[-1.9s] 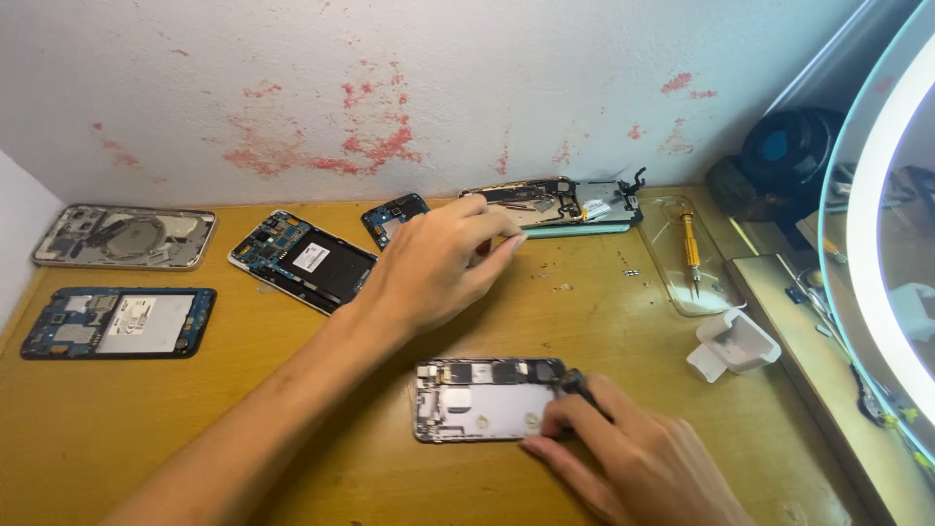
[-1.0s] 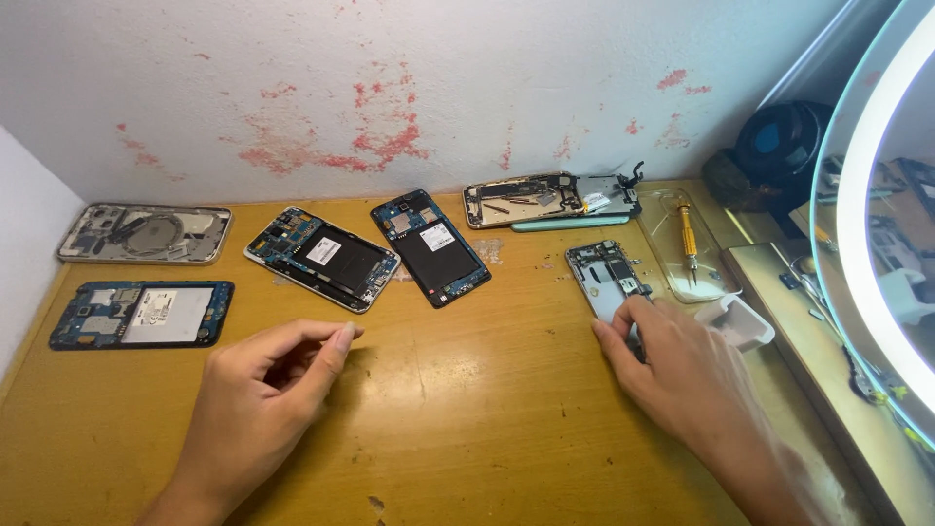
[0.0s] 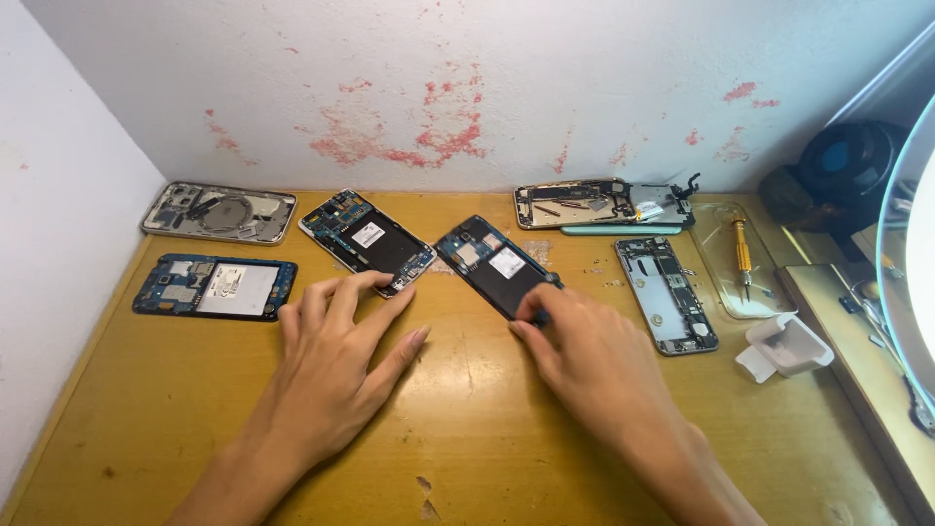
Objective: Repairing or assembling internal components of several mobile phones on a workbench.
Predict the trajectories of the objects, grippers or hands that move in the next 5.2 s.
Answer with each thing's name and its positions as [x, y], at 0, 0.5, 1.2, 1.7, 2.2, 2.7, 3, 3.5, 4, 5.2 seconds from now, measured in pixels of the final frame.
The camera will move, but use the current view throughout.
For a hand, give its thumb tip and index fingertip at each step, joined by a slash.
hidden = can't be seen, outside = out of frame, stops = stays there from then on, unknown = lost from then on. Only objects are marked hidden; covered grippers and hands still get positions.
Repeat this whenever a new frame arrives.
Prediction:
opened dark phone with blue board and black battery bay: [498, 269] [500, 399] [495, 390] stops
black precision screwdriver: [551, 285] [600, 370] [656, 376] [650, 371] [645, 374] [626, 369] [627, 372] [622, 382] [626, 382] [629, 376]
left hand: [419, 344]/[406, 291] [491, 484]/[485, 356] [471, 449]/[471, 353] stops
right hand: [520, 327]/[531, 315] [572, 421]/[563, 400] [614, 376]/[706, 302] [603, 376]/[663, 323] [601, 372]/[656, 324] [578, 364]/[629, 311] [580, 362]/[626, 318] [584, 369]/[633, 330] [591, 373]/[633, 335] [590, 368]/[633, 324]

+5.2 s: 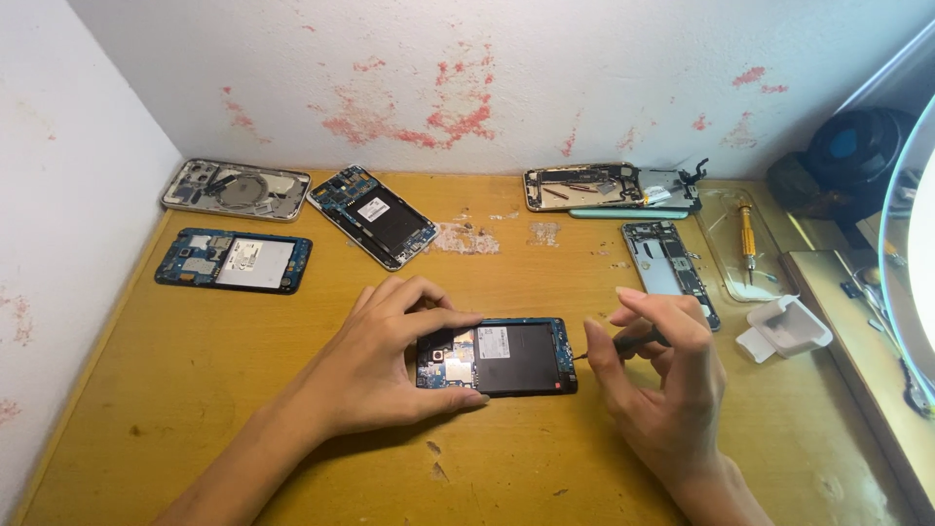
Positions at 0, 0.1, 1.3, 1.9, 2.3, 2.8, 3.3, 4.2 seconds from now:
black precision screwdriver: [628, 342] [633, 341] [629, 335] [634, 336] [632, 344] [629, 344] [644, 343] [642, 327]
left hand: [472, 405]/[475, 323] [471, 407]/[475, 323] [473, 406]/[476, 323] [473, 406]/[477, 324] [471, 405]/[475, 326] [470, 410]/[474, 328] [536, 403]/[522, 344] [529, 391]/[515, 334]
right hand: [591, 336]/[633, 291] [604, 332]/[643, 288] [612, 345]/[641, 266] [612, 346]/[648, 271] [597, 353]/[638, 285] [605, 356]/[636, 287] [617, 353]/[676, 277] [613, 327]/[666, 274]

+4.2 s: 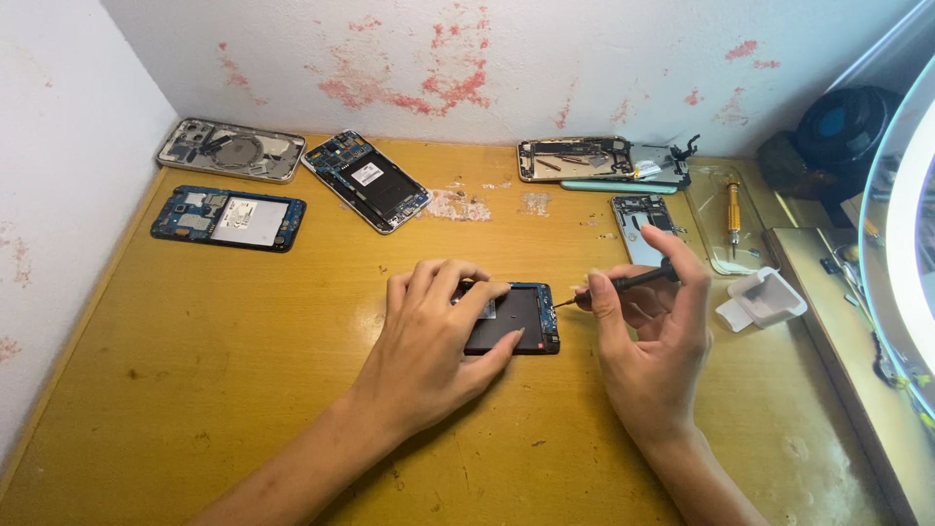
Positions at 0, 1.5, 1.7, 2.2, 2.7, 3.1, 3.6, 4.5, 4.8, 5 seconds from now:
black precision screwdriver: [622, 283] [601, 282] [599, 283] [599, 282] [601, 283] [605, 280] [605, 283] [616, 275] [582, 283] [587, 272]
left hand: [511, 344]/[499, 290] [516, 355]/[499, 289] [514, 353]/[500, 291] [512, 354]/[500, 292] [513, 355]/[499, 292] [511, 354]/[499, 292] [512, 355]/[498, 293] [509, 351]/[501, 293] [506, 345]/[502, 315] [502, 339]/[494, 325]
right hand: [594, 284]/[647, 232] [617, 262]/[621, 207] [613, 263]/[620, 208] [612, 258]/[631, 204] [613, 257]/[628, 205] [623, 261]/[628, 206] [626, 256]/[629, 207] [590, 268]/[631, 208] [567, 279]/[613, 219] [572, 267]/[621, 205]

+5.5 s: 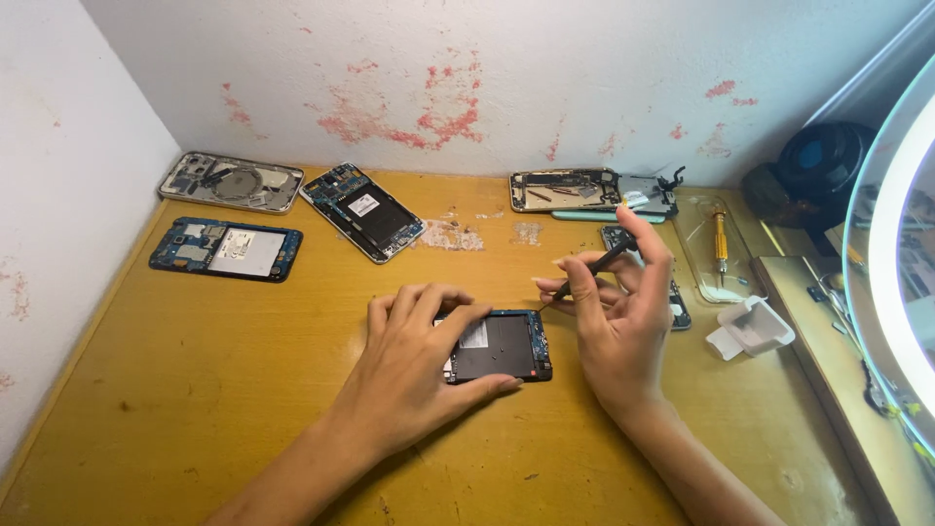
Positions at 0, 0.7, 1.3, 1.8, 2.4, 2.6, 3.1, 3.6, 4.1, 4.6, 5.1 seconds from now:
opened dark phone with blue board and black battery bay: [473, 346] [459, 314] stops
black precision screwdriver: [589, 270] [548, 238] [547, 237] [549, 236] [549, 234] [536, 241] [545, 237] [549, 232] stops
left hand: [511, 393]/[485, 310] [484, 352]/[481, 283] [485, 351]/[476, 278] [485, 350]/[473, 278] [485, 349]/[474, 278] [483, 350]/[476, 276] [485, 351]/[467, 275] stops
right hand: [571, 264]/[625, 205] [523, 232]/[567, 173] [516, 234]/[554, 184] [520, 228]/[562, 177] [515, 232]/[557, 179] [505, 242]/[538, 188] [525, 240]/[557, 182] [521, 234]/[558, 175] [530, 232]/[565, 173] [551, 228]/[575, 180] [535, 233]/[571, 180]

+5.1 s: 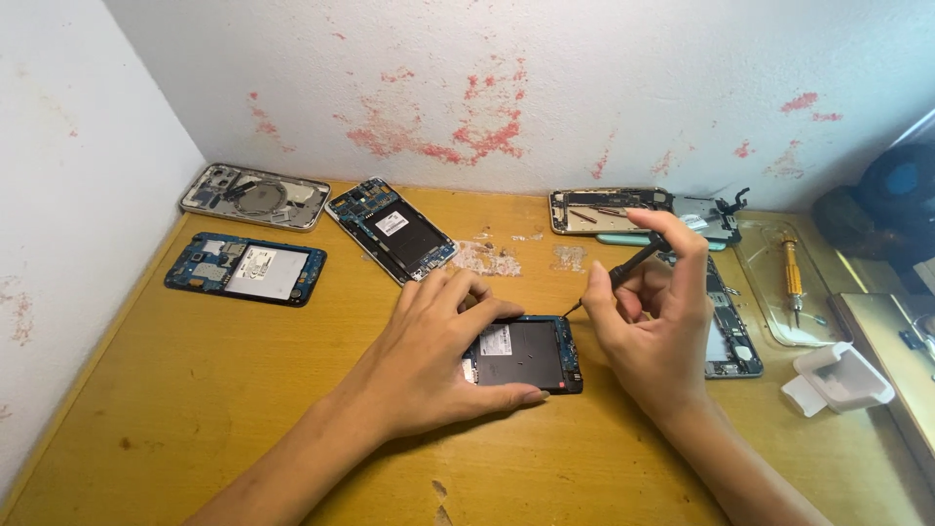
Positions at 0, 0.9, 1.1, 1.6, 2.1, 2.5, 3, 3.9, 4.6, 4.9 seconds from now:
black precision screwdriver: [619, 272] [621, 274] [621, 275] [621, 275] [619, 275] [619, 272] [626, 275] [589, 280] [578, 291] [574, 302]
left hand: [535, 406]/[513, 312] [533, 405]/[512, 315] [532, 406]/[512, 315] [535, 405]/[516, 316] [534, 403]/[513, 316] [536, 402]/[512, 315] [531, 374]/[513, 313] [528, 395]/[505, 313] [530, 407]/[517, 320] [526, 413]/[524, 332]
right hand: [592, 272]/[642, 215] [595, 272]/[642, 217] [590, 271]/[643, 217] [596, 271]/[645, 213] [591, 270]/[644, 212] [597, 272]/[646, 213] [603, 266]/[661, 212] [570, 283]/[623, 216] [555, 292]/[607, 230] [544, 308]/[594, 252]

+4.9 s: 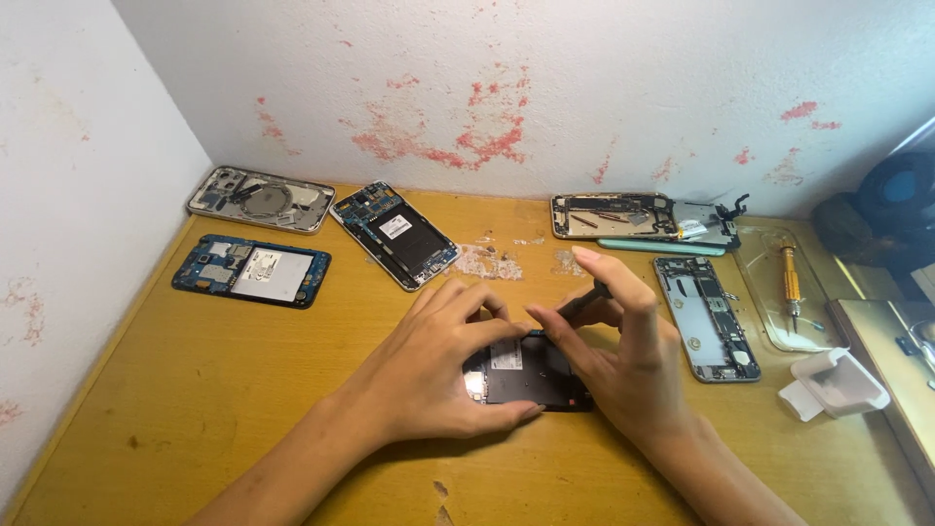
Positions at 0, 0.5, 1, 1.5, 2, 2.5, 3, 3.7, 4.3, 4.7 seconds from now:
black precision screwdriver: [574, 307] [576, 307] [578, 304] [586, 297] [587, 298] [587, 296] [589, 293] [592, 293] stops
right hand: [544, 312]/[594, 257] [546, 311]/[597, 257] [549, 315]/[591, 250] [560, 303]/[607, 237] [563, 306]/[609, 239] [567, 301]/[609, 233] [567, 303]/[606, 234] [569, 299]/[613, 232] [571, 295]/[617, 225] [577, 293]/[623, 221]

